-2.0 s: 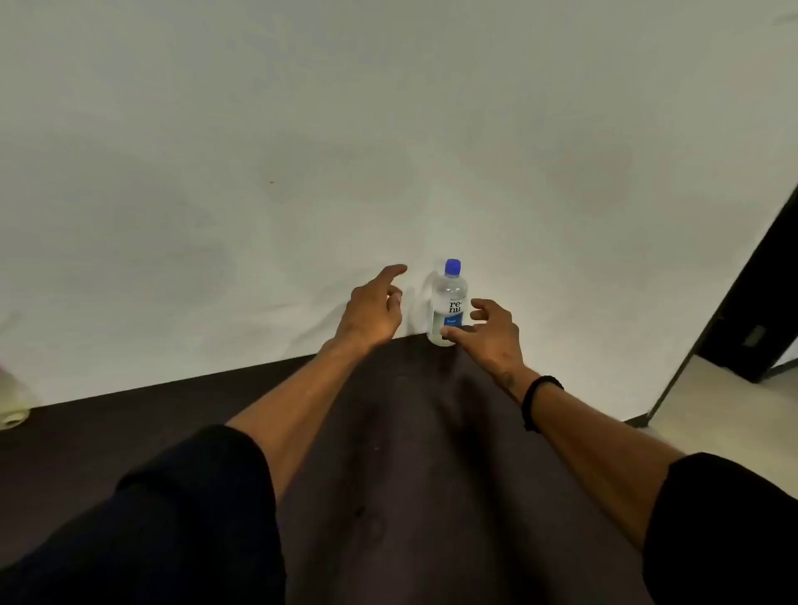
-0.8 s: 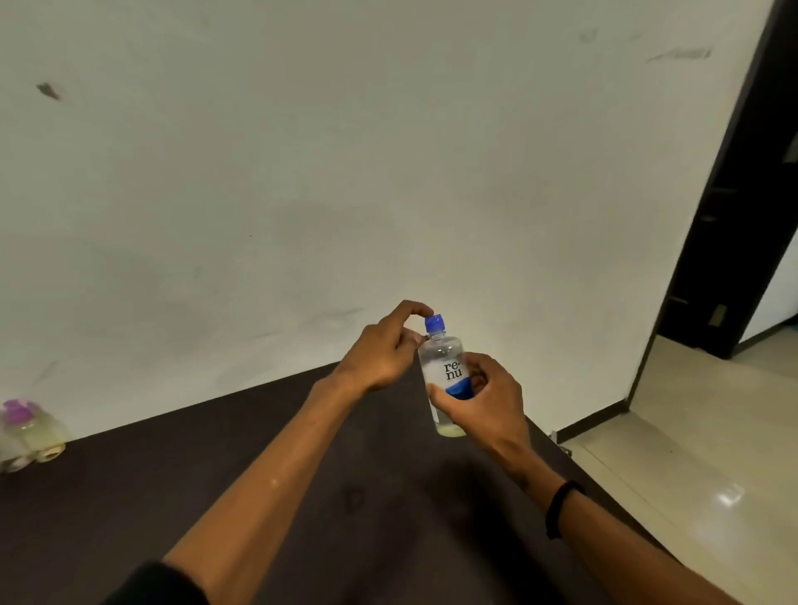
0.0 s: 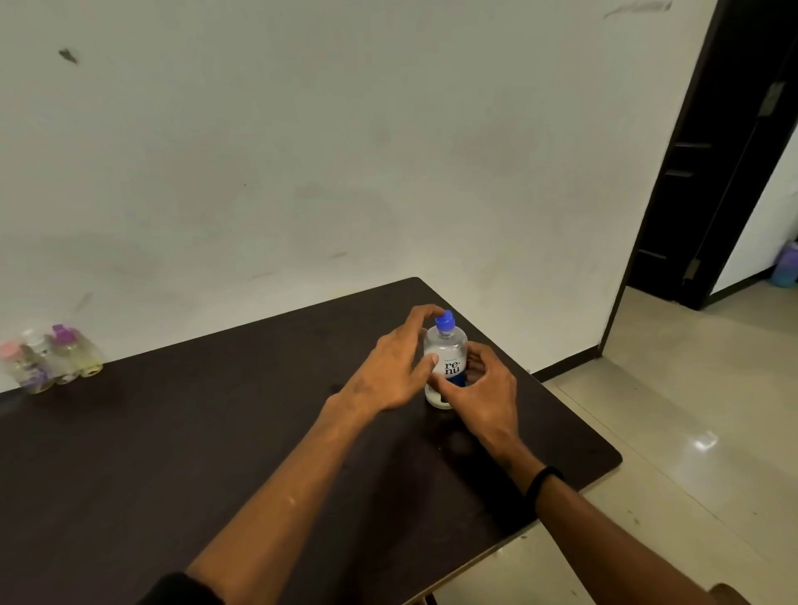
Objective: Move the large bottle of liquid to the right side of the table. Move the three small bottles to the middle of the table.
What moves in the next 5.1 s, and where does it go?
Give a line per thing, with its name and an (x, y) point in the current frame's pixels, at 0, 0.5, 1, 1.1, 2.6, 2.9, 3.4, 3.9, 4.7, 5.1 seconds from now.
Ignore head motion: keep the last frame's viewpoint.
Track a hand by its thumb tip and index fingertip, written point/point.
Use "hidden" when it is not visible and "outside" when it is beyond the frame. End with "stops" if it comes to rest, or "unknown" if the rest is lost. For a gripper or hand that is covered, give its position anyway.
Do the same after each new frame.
small yellowish bottle: (82, 358) (82, 358) (82, 358) (82, 358) (101, 365) (173, 369) (295, 401) (302, 416) stops
small bottle with purple print: (31, 375) (31, 375) (31, 375) (31, 375) (19, 384) (116, 385) (262, 411) (268, 426) (265, 422) (263, 420)
purple spray nozzle: (64, 336) (64, 336) (64, 336) (64, 336) (98, 332) (164, 333) (286, 361) (298, 382) stops
pink spray nozzle: (10, 352) (10, 352) (10, 352) (10, 352) outside (96, 352) (249, 373) (262, 395) stops
left hand: (436, 356)/(442, 312) (387, 338)/(404, 290) (110, 368)/(106, 344) (49, 377)/(40, 360) (34, 377)/outside (115, 385)/(106, 371) (263, 413)/(255, 393) (274, 435)/(258, 405) (90, 418)/(83, 401) outside
right hand: (426, 375)/(457, 343) (410, 367)/(444, 316) (161, 366)/(163, 329) (122, 361)/(129, 331) (92, 351)/(105, 346) (160, 350)/(171, 351) (286, 384)/(293, 377) (296, 409)/(304, 383) (123, 415)/(133, 393) (53, 378)/(53, 372)

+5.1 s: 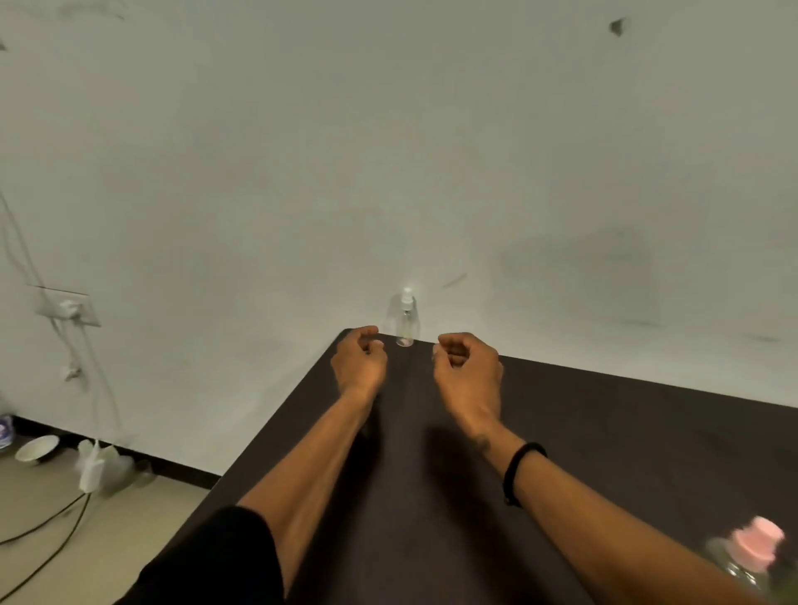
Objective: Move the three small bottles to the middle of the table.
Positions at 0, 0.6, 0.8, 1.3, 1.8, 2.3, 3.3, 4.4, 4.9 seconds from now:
small clear bottle: (407, 327) (413, 324) (425, 336) (500, 464) (575, 555) stops
white spray nozzle: (408, 298) (416, 299) (432, 302) (507, 409) (587, 497) (599, 509) stops
left hand: (376, 344)/(376, 332) (395, 332)/(401, 320) (412, 333)/(413, 325) (500, 492)/(487, 448) (584, 584)/(568, 523) (595, 592)/(541, 496) outside outside outside
right hand: (437, 346)/(437, 340) (412, 334)/(426, 320) (424, 330)/(438, 327) (501, 463)/(507, 452) (579, 575)/(591, 537) (669, 604)/(683, 587) outside outside outside

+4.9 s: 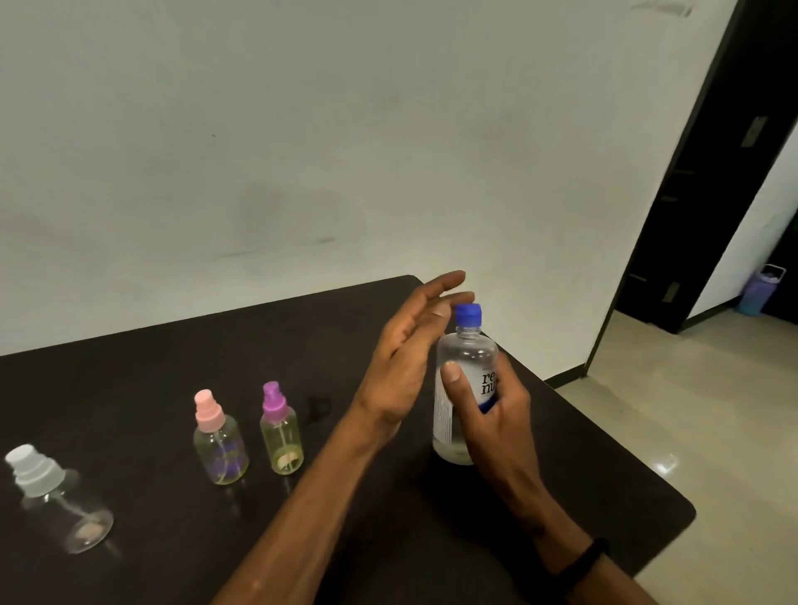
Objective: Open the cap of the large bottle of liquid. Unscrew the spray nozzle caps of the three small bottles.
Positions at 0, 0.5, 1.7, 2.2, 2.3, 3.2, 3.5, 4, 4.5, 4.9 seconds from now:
large clear Renu bottle: (466, 393) (451, 413) (456, 399) stops
blue bottle cap: (468, 316) (449, 326) (430, 299) (395, 359) (396, 373) (394, 386) stops
small yellowish bottle: (283, 442) (283, 442) (283, 442) (283, 442) (283, 442) (283, 442) (283, 442) (270, 438) (134, 475) (133, 476)
small bottle with purple print: (222, 452) (222, 452) (222, 452) (222, 452) (222, 452) (222, 452) (222, 452) (222, 452) (79, 487) (72, 488)
small clear bottle: (69, 511) (69, 511) (69, 511) (69, 511) (69, 511) (69, 511) (69, 511) (69, 511) (20, 496) (13, 508)
purple spray nozzle: (274, 399) (274, 399) (274, 399) (274, 399) (274, 399) (274, 399) (274, 399) (269, 403) (127, 433) (128, 433)
pink spray nozzle: (208, 409) (208, 409) (208, 409) (208, 409) (208, 409) (208, 409) (208, 409) (208, 409) (59, 441) (49, 444)
white spray nozzle: (34, 470) (34, 470) (34, 470) (34, 470) (34, 470) (34, 470) (34, 470) (34, 470) outside outside
left hand: (443, 307)/(463, 282) (443, 320)/(463, 300) (436, 301)/(419, 290) (406, 361)/(401, 336) (405, 377)/(398, 338) (344, 474)/(357, 427) (290, 485)/(266, 498) (66, 552)/outside (39, 521)/(5, 484) (42, 521)/outside
right hand: (445, 367)/(463, 342) (440, 387)/(440, 359) (427, 383)/(448, 348) (433, 375)/(461, 337) (433, 375)/(461, 337) (479, 432)/(534, 402) (320, 476)/(352, 428) (218, 486)/(243, 404) (59, 519)/(97, 442) (51, 522)/(102, 426)

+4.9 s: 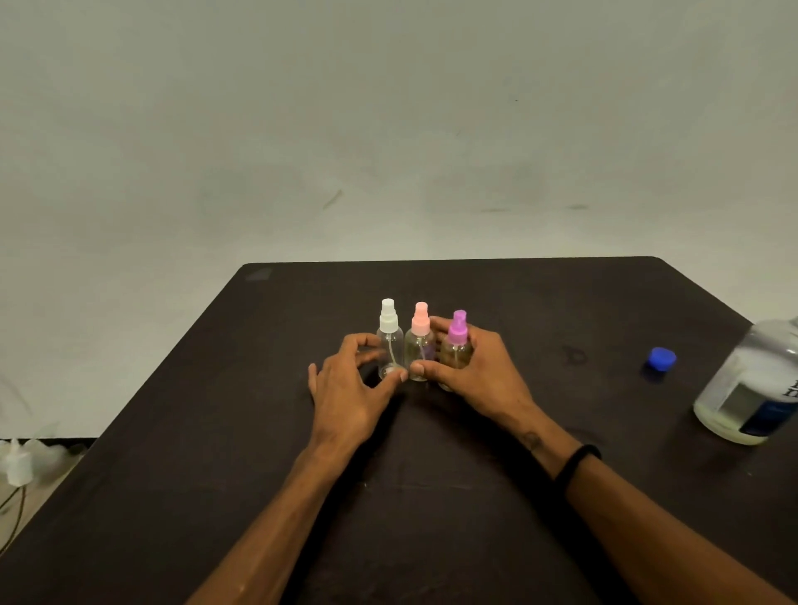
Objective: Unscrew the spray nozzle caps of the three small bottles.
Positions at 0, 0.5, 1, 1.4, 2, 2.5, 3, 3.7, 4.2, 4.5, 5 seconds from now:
small yellowish bottle: (455, 358) (575, 366) (564, 353) (566, 356) (567, 358) (569, 356) (562, 357) (559, 338) (569, 331) (590, 331) (568, 341)
purple spray nozzle: (458, 327) (575, 324) (559, 307) (550, 312) (558, 298) (563, 307) (550, 299) (541, 288) (522, 272) (512, 284) (514, 337)
left hand: (407, 366)/(379, 338) (515, 365)/(515, 356) (550, 309)/(578, 307) (546, 317)/(568, 311) (572, 305)/(569, 304) (560, 306)/(579, 311) (567, 310)/(562, 312) (561, 296)/(546, 287) (536, 282)/(527, 270) (524, 286)/(506, 276) (524, 334)/(511, 330)
right hand: (413, 369)/(431, 319) (537, 338)/(540, 349) (564, 323)/(523, 337) (557, 329)/(525, 342) (552, 329)/(531, 342) (570, 328)/(528, 341) (561, 326)/(522, 337) (545, 343)/(540, 323) (548, 343)/(558, 318) (563, 340)/(583, 320) (549, 347)/(573, 326)

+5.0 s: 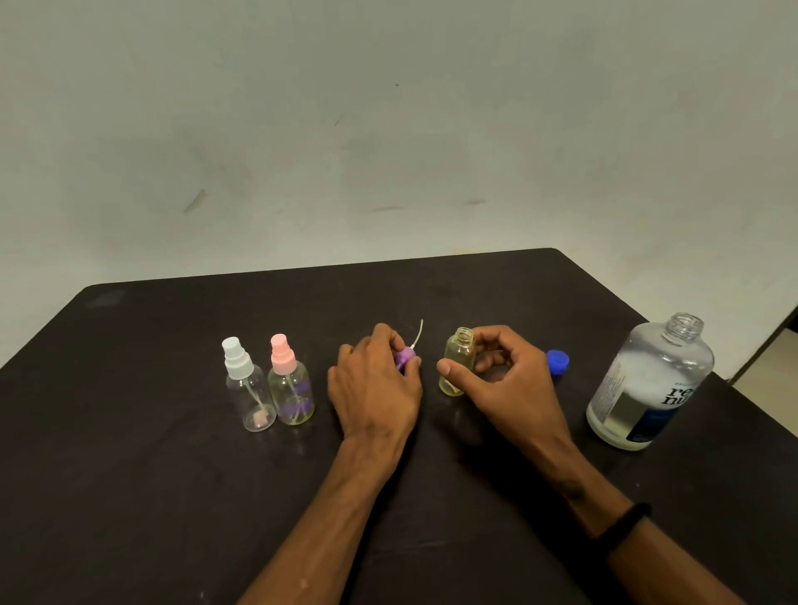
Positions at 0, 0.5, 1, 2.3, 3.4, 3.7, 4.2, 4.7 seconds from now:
small bottle with purple print: (291, 394) (291, 394) (291, 394) (384, 409) (388, 395) (385, 398) stops
pink spray nozzle: (282, 353) (282, 353) (282, 353) (370, 349) (374, 334) (366, 337) (368, 335) (360, 335)
left hand: (417, 351)/(400, 350) (412, 401)/(389, 369) (242, 444)/(182, 407) (365, 351)/(396, 341) (372, 345)/(385, 334) (374, 349)/(388, 341) (359, 333)/(385, 324) (376, 350)/(381, 328)
right hand: (440, 367)/(464, 341) (450, 395)/(499, 350) (303, 433)/(331, 373) (383, 377)/(332, 406) (386, 368)/(351, 388) (383, 371)/(351, 383) (379, 374)/(359, 373) (370, 388)/(365, 363)

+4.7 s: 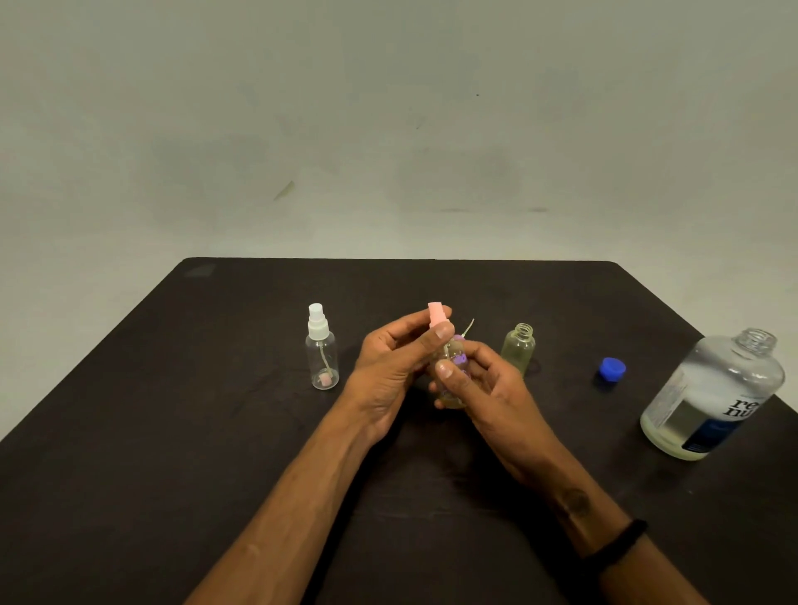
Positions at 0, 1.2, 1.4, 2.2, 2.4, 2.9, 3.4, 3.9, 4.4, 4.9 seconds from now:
small bottle with purple print: (450, 375) (463, 371) (465, 373) (467, 370) (462, 364) (453, 358) stops
small clear bottle: (323, 362) (323, 362) (323, 362) (323, 362) (323, 362) (323, 362) (323, 362) (370, 388) (378, 395) (382, 409)
pink spray nozzle: (438, 317) (383, 304) (392, 317) (427, 323) (428, 326) (429, 338) stops
white spray nozzle: (317, 321) (317, 321) (317, 321) (317, 321) (317, 321) (317, 321) (317, 321) (359, 332) (369, 333) (370, 344)
left hand: (452, 331)/(454, 313) (392, 301)/(392, 300) (409, 318)/(403, 309) (440, 319)/(423, 318) (443, 322)/(424, 319) (413, 345)/(403, 347) (334, 335)/(283, 307) (370, 345)/(370, 341) (355, 343)/(387, 328) (372, 355)/(388, 338)
right hand: (441, 365)/(435, 344) (441, 380)/(458, 355) (440, 384)/(460, 355) (439, 386)/(466, 357) (437, 384)/(465, 346) (438, 385)/(471, 341) (428, 408)/(442, 395) (361, 388)/(379, 359) (387, 380)/(362, 374) (385, 395)/(366, 378)

